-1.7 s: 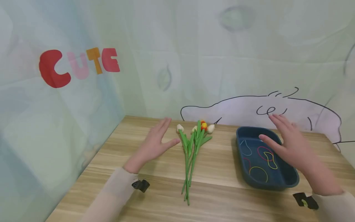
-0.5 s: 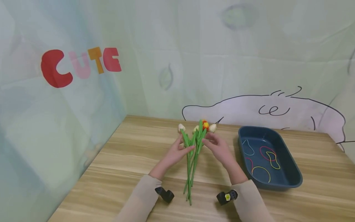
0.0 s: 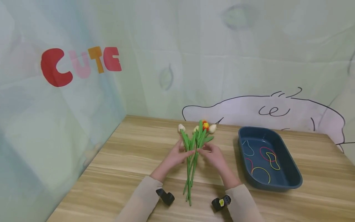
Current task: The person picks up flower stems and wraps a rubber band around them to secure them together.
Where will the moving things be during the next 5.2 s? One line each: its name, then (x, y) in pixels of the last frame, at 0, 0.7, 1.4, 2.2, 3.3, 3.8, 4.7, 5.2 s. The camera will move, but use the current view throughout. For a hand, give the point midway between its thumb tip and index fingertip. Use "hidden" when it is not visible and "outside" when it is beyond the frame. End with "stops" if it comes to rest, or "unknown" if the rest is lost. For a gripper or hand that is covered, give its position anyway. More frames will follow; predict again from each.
bunch of artificial tulips: (193, 151) (193, 152) (193, 153) (193, 153) (191, 141) (188, 140) stops
left hand: (181, 143) (183, 149) (184, 153) (185, 156) (183, 146) (179, 139) (177, 137) (181, 140)
right hand: (194, 146) (189, 153) (188, 157) (186, 159) (185, 150) stops

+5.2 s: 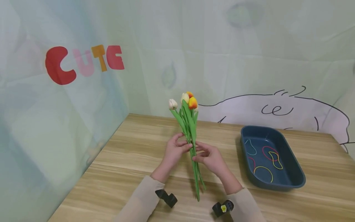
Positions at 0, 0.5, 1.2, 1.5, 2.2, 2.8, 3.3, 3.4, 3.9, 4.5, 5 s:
bunch of artificial tulips: (191, 138) (190, 137) (190, 134) (189, 134) (190, 135) (190, 133) (192, 132) (192, 132) (194, 134) (196, 136) (181, 127)
left hand: (183, 139) (184, 140) (187, 142) (185, 139) (186, 142) (186, 141) (187, 142) (189, 143) (191, 147) (194, 149) (183, 138)

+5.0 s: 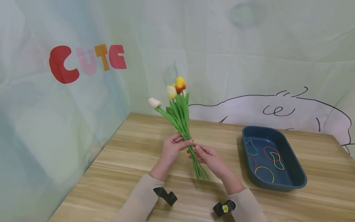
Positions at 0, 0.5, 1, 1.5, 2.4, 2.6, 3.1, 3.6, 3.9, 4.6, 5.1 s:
bunch of artificial tulips: (183, 126) (180, 125) (183, 124) (183, 127) (187, 133) (186, 132) (183, 130) stops
yellow rubber band: (265, 175) (265, 175) (265, 175) (265, 175) (265, 175) (265, 175) (265, 175) (265, 175) (265, 175) (262, 174) (266, 160)
left hand: (184, 138) (182, 135) (185, 137) (186, 141) (194, 149) (194, 148) (191, 145) (190, 143) stops
right hand: (187, 144) (182, 153) (183, 154) (182, 159) (193, 164) (201, 157) (245, 148) (251, 164) (250, 166) (250, 166) (256, 151)

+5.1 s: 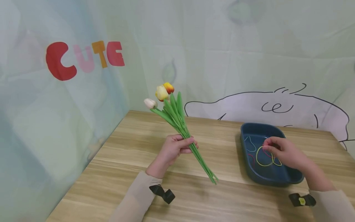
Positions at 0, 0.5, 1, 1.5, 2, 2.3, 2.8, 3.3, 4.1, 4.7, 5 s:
bunch of artificial tulips: (181, 127) (177, 128) (176, 126) (176, 125) (178, 127) (182, 129) (189, 135) (195, 141) (209, 152) (218, 160) (208, 150)
yellow rubber band: (265, 156) (244, 158) (226, 161) (223, 169) (224, 162) (223, 172) (218, 172) (213, 171) (218, 169) (229, 162) (222, 155)
left hand: (188, 140) (183, 135) (183, 135) (182, 135) (184, 137) (188, 141) (195, 147) (200, 152) (212, 169) (215, 182) (206, 170)
right hand: (255, 148) (239, 149) (221, 160) (219, 161) (219, 159) (215, 158) (210, 154) (204, 153) (209, 141) (231, 122) (224, 127)

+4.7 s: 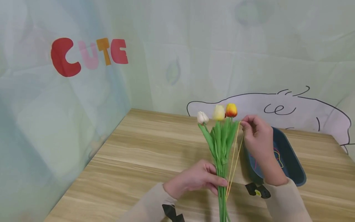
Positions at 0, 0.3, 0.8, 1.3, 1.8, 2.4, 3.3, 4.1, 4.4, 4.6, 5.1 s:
bunch of artificial tulips: (221, 160) (211, 150) (196, 135) (176, 129) (185, 131) (195, 139) (195, 135) (180, 129) (183, 131) (185, 132) (188, 132)
yellow rubber band: (234, 162) (226, 155) (220, 146) (197, 147) (195, 150) (209, 153) (209, 150) (193, 152) (192, 151) (193, 151) (200, 148)
left hand: (218, 182) (209, 170) (201, 151) (189, 133) (186, 132) (195, 147) (196, 150) (190, 135) (187, 133) (188, 134) (188, 137)
right hand: (235, 122) (228, 127) (218, 130) (179, 158) (189, 164) (209, 142) (213, 130) (174, 169) (178, 168) (180, 169) (202, 159)

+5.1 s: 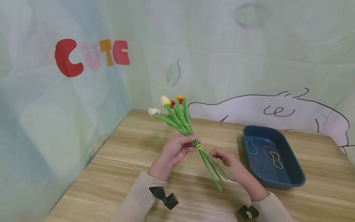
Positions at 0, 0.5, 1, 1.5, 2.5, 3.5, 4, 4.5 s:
bunch of artificial tulips: (189, 133) (191, 133) (181, 122) (177, 127) (177, 125) (185, 127) (196, 130) (199, 129)
yellow rubber band: (200, 149) (205, 153) (198, 148) (195, 144) (194, 143) (202, 152) (207, 159) (205, 160)
left hand: (189, 137) (194, 144) (190, 135) (181, 129) (182, 131) (192, 138) (201, 145) (201, 145)
right hand: (202, 159) (213, 143) (187, 160) (188, 163) (212, 160) (203, 164) (206, 165) (211, 162)

